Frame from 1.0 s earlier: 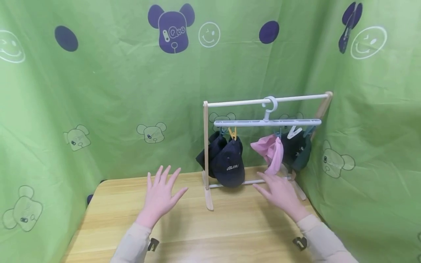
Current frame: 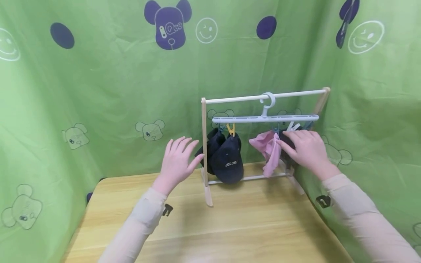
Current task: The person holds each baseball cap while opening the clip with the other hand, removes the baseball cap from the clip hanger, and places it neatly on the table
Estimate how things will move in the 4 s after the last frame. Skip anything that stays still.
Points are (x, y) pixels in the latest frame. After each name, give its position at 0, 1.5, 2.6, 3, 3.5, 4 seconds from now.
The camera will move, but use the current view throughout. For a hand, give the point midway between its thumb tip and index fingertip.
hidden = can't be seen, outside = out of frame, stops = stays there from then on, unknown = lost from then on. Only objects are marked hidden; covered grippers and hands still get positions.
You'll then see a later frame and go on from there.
left hand: (211, 147) (238, 104) (237, 96) stops
right hand: (290, 138) (311, 89) (309, 88) (311, 88) stops

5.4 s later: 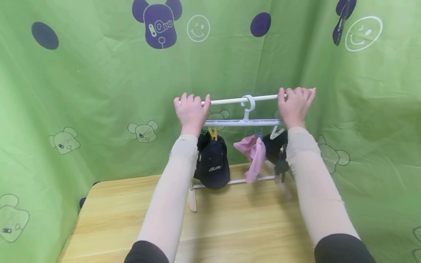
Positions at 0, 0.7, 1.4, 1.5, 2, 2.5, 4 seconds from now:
wooden rack with white rails: (243, 141) (230, 142) (217, 143) (215, 143) (205, 144) (197, 144) (187, 146)
light blue clip hanger: (246, 122) (233, 124) (220, 125) (217, 125) (207, 127) (199, 127) (188, 128)
black baseball cap with white lettering: (203, 146) (189, 148) (176, 148) (173, 149) (162, 151) (155, 153) (145, 155)
left hand: (214, 99) (200, 100) (185, 101) (183, 101) (170, 103) (163, 103) (151, 104)
right hand: (292, 89) (278, 91) (264, 92) (262, 92) (251, 93) (243, 94) (232, 97)

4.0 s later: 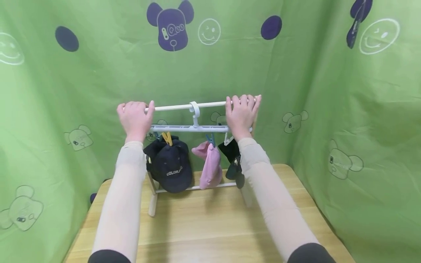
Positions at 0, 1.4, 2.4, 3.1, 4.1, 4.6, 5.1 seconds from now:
black baseball cap with white lettering: (153, 153) (155, 153) (155, 153) (155, 153) (160, 160) (161, 163) (161, 168)
left hand: (161, 104) (161, 105) (161, 126) (165, 143) (170, 150) (170, 157) (172, 167)
right hand: (240, 99) (239, 101) (233, 124) (215, 138) (196, 149) (191, 153) (188, 155)

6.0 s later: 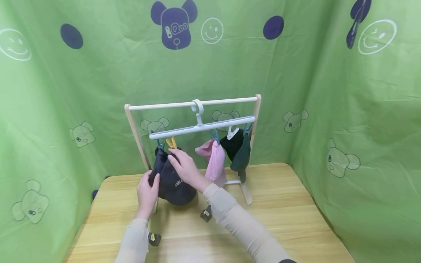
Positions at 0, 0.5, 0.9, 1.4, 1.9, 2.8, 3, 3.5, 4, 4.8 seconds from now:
black baseball cap with white lettering: (159, 172) (157, 173) (156, 180) (154, 184) (151, 188) (148, 189) (147, 192) (147, 194) (150, 196) (153, 198)
left hand: (168, 172) (166, 174) (164, 176) (160, 176) (161, 175) (157, 176) (154, 176) (152, 176) (152, 175) (155, 175)
right hand: (181, 152) (176, 148) (175, 146) (175, 145) (172, 144) (166, 145) (167, 146) (169, 150) (170, 152) (172, 153)

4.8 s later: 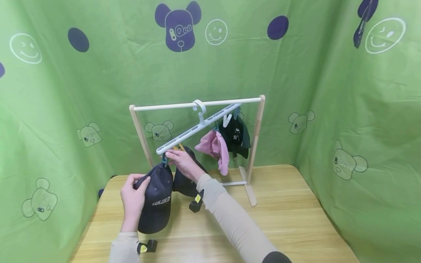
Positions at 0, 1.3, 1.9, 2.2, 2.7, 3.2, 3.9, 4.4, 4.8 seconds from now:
black baseball cap with white lettering: (156, 198) (160, 200) (160, 200) (161, 201) (159, 202) (158, 203) (152, 204) (148, 206) (143, 209)
left hand: (159, 175) (162, 182) (165, 181) (166, 181) (165, 182) (162, 184) (153, 186) (142, 191) (135, 196)

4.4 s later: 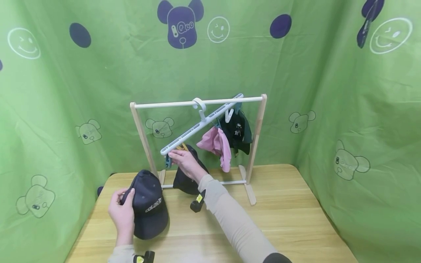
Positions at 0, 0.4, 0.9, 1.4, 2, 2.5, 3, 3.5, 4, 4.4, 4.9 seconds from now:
black baseball cap with white lettering: (148, 204) (143, 206) (139, 210) (134, 214) (127, 219) (122, 224) (120, 225) (121, 223) stops
left hand: (143, 188) (136, 193) (127, 199) (120, 207) (111, 219) (105, 229) (103, 231) (101, 232) (114, 219) (127, 215) (124, 215)

